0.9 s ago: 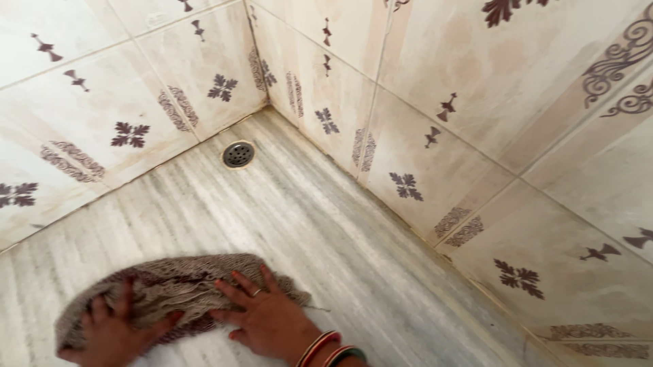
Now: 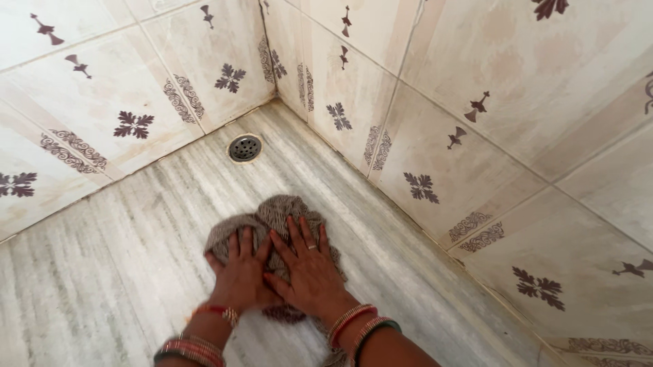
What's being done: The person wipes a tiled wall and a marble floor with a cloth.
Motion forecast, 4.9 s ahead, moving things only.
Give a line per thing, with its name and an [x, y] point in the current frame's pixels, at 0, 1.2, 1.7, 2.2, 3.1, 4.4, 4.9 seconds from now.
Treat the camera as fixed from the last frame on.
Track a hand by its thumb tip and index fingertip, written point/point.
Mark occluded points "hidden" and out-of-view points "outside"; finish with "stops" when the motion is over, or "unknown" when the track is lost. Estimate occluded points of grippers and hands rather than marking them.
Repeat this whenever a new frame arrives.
brown-grey knitted cloth: [271, 250] [411, 301] outside outside [286, 358] [365, 366] outside
left hand: [282, 305]/[266, 234] outside/[421, 273] outside outside/[338, 366] outside/[267, 316] outside/[346, 329] outside/[284, 335]
right hand: [265, 278]/[274, 230] [433, 335]/[444, 277] outside outside outside/[298, 345] outside/[381, 346] outside

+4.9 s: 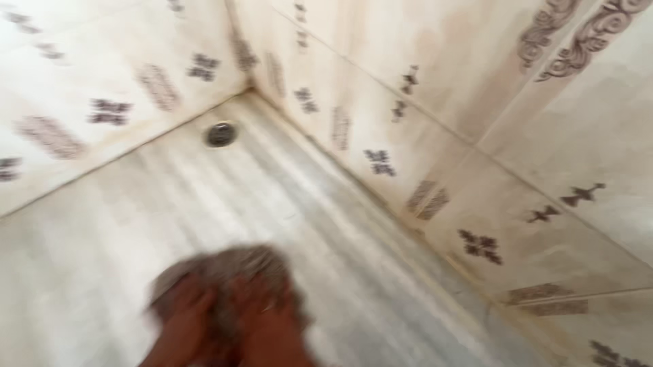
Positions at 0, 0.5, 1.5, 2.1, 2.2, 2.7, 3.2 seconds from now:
brown-grey knitted cloth: [225, 287] [328, 324] [271, 190] [232, 243] [202, 252] [198, 259] [281, 207]
left hand: [232, 332]/[214, 266] outside/[322, 278] [282, 230]/[261, 169] [227, 311]/[218, 230] [206, 320]/[189, 245] [203, 319]/[186, 249] [285, 252]/[269, 181]
right hand: [234, 329]/[236, 284] [333, 358]/[336, 305] [287, 212]/[287, 175] [240, 289]/[249, 244] [216, 303]/[220, 255] [224, 292]/[222, 248] [297, 240]/[301, 203]

